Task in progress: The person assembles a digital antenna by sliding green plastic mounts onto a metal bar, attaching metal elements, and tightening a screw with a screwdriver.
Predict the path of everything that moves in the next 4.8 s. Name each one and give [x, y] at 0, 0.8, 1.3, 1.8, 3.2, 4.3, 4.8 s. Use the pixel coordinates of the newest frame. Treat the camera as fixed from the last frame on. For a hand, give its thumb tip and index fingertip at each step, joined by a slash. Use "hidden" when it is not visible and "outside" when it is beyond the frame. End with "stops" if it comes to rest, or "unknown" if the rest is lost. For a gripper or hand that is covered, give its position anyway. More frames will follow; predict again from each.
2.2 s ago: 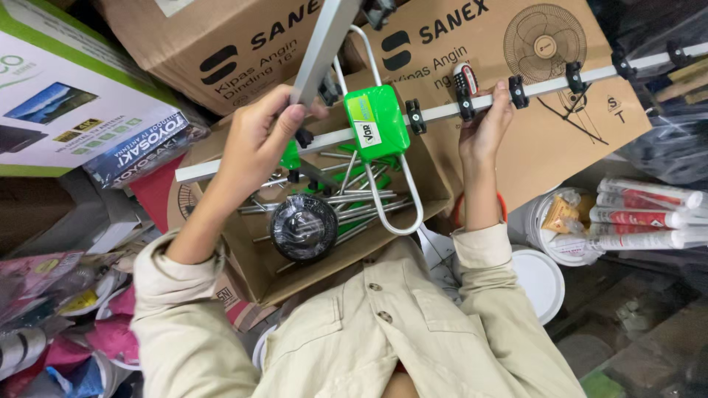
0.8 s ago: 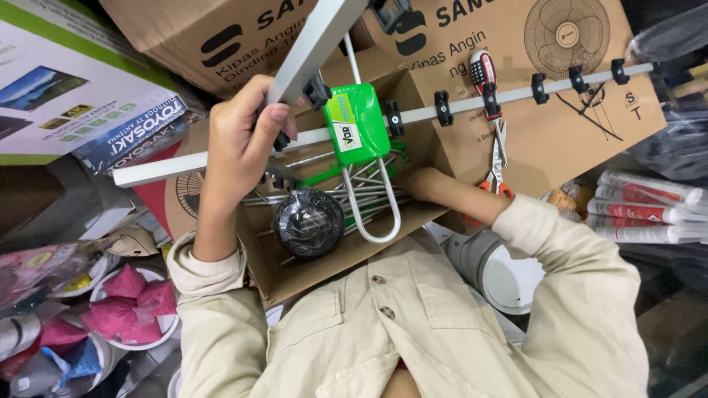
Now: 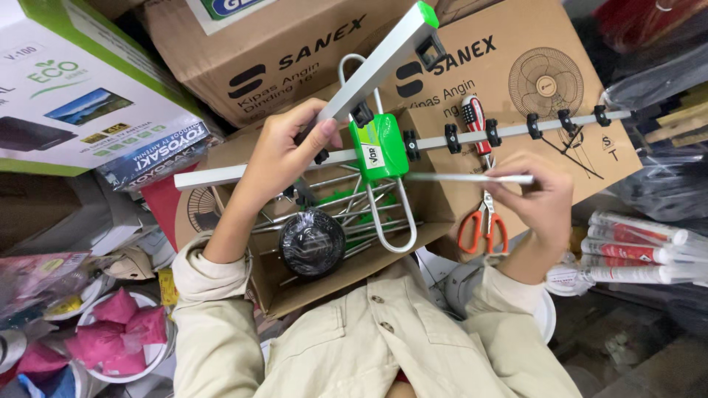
silver antenna frame with green mounts: [379, 149] [405, 167] [407, 167] [415, 169] [420, 174] [417, 183] [407, 176]
short aluminium rod: [470, 178] [461, 107] [468, 106] [482, 93] [490, 91] [481, 107] [471, 94]
left hand: [336, 125]/[341, 121] [402, 105]/[390, 115] [411, 93]/[413, 117] [455, 78]/[471, 27] [478, 121]/[491, 16] [470, 129]/[482, 42] [457, 135]/[445, 59]
right hand: [483, 187]/[489, 174] [472, 144]/[487, 146] [483, 142]/[493, 142] [485, 132]/[487, 142] [486, 139]/[515, 119] [477, 153]/[501, 139] [465, 136]/[487, 118]

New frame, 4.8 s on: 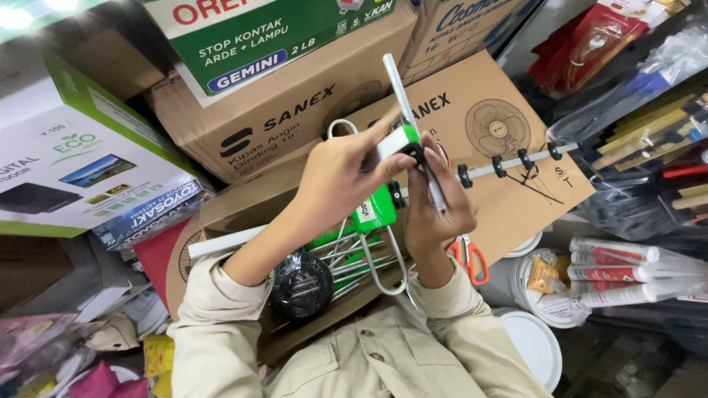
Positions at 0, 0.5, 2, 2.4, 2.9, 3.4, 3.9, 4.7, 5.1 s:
silver antenna frame with green mounts: [372, 203] [356, 190] [390, 184] [396, 198] [393, 200] [397, 196] [401, 199] [395, 198] [394, 198]
short aluminium rod: [415, 133] [472, 202] [460, 181] [456, 186] [451, 192] hidden hidden [394, 237] hidden
left hand: [408, 166]/[390, 108] [384, 83]/[375, 97] [319, 160]/[306, 126] [335, 190]/[329, 155] [335, 200]/[324, 169] [326, 206]/[323, 168] [294, 255]/[285, 243] [324, 212]/[322, 189] [330, 215]/[338, 205]
right hand: [416, 166]/[431, 151] [459, 188]/[457, 178] [450, 191]/[448, 177] [441, 200]/[437, 190] [441, 201]/[441, 192] [447, 196]/[440, 183] [442, 198]/[442, 186] [396, 241]/[389, 232] [369, 250]/[371, 245]

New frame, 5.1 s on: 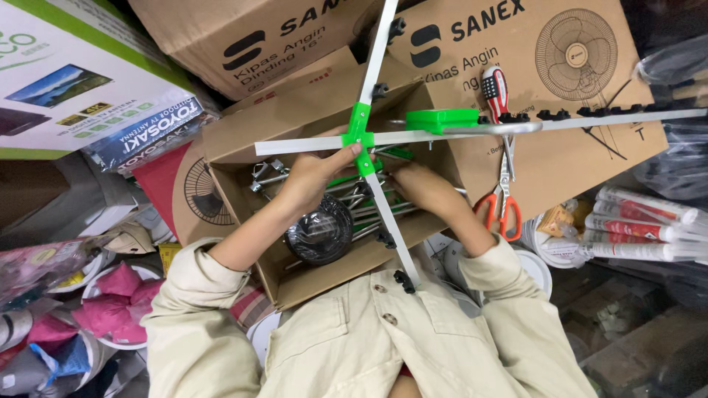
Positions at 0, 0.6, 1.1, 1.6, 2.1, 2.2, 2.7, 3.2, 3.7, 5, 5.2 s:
silver antenna frame with green mounts: [440, 133] [443, 136] [447, 134] [446, 130] [450, 143] [450, 142] [443, 130] [447, 131] [448, 132] [431, 134] [431, 132]
stars-and-stripes screwdriver: [499, 108] [499, 108] [499, 108] [496, 107] [502, 162] [500, 162] [500, 158] [506, 183] [587, 203] [431, 148] [426, 142]
left hand: [358, 147]/[367, 133] [360, 152]/[368, 136] [363, 150]/[367, 129] [362, 144]/[372, 133] [361, 144]/[365, 141] [360, 146]/[364, 132] [352, 131]/[359, 125] [354, 135]/[357, 129] [358, 138]/[361, 125] stops
right hand: [391, 185]/[393, 179] [492, 171]/[504, 158] [500, 167]/[521, 161] [494, 113]/[507, 96] [498, 163]/[500, 147] [497, 166]/[495, 150] [490, 166]/[498, 154] [491, 195]/[484, 167] [583, 224]/[541, 187] [462, 174]/[456, 112] [452, 168]/[457, 100]

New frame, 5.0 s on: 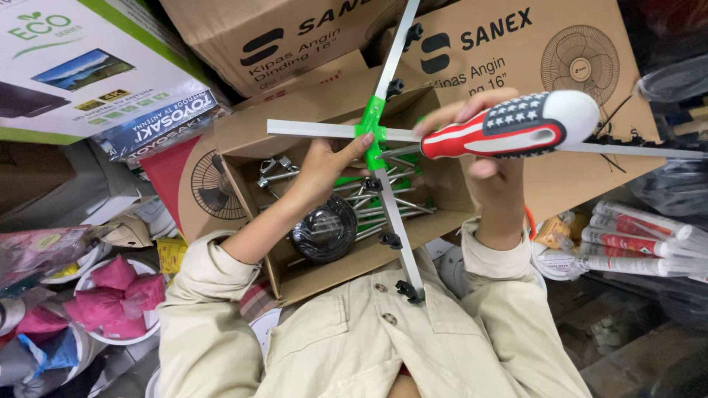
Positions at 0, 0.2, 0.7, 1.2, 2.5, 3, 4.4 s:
stars-and-stripes screwdriver: [478, 134] [472, 129] [488, 150] [477, 147] [471, 152] stops
right hand: [478, 172]/[472, 114] [468, 166]/[473, 101] [472, 165]/[505, 106] [522, 177]/[518, 100] [531, 193]/[547, 110] [575, 185]/[537, 89] [586, 207]/[541, 108]

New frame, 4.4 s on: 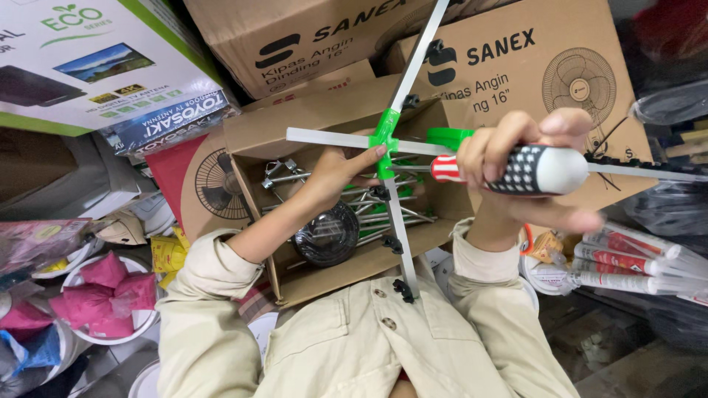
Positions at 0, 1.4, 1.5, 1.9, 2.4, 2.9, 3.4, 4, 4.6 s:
silver antenna frame with green mounts: [449, 148] [450, 150] [451, 150] [454, 150] [454, 150] [454, 148] [457, 149] [464, 154] [459, 151]
stars-and-stripes screwdriver: [481, 169] [488, 171] [486, 167] [489, 180] [489, 166] [491, 170] [502, 162] [513, 179] [506, 177]
right hand: [594, 222]/[554, 128] [563, 202]/[573, 135] [577, 200]/[573, 118] [577, 240]/[566, 140] [583, 208]/[564, 130] [581, 220]/[563, 129] [585, 196]/[601, 102] [637, 213]/[605, 125] [615, 219]/[587, 149]

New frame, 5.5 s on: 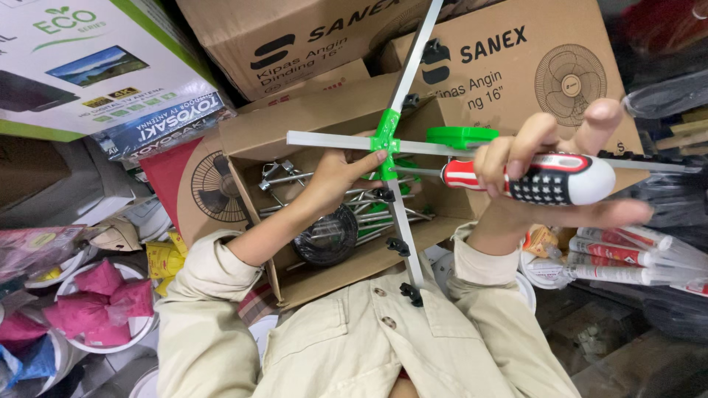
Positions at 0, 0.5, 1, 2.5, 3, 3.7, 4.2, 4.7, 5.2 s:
stars-and-stripes screwdriver: [498, 177] [498, 164] [505, 179] [486, 155] [495, 172] [497, 163] [494, 154] stops
right hand: [630, 214]/[593, 124] [605, 196]/[594, 118] [609, 232]/[587, 152] [568, 202]/[520, 127] [524, 206]/[565, 132] [568, 206]/[579, 121] [590, 196]/[553, 137] [579, 186]/[590, 109] [557, 199]/[574, 131]

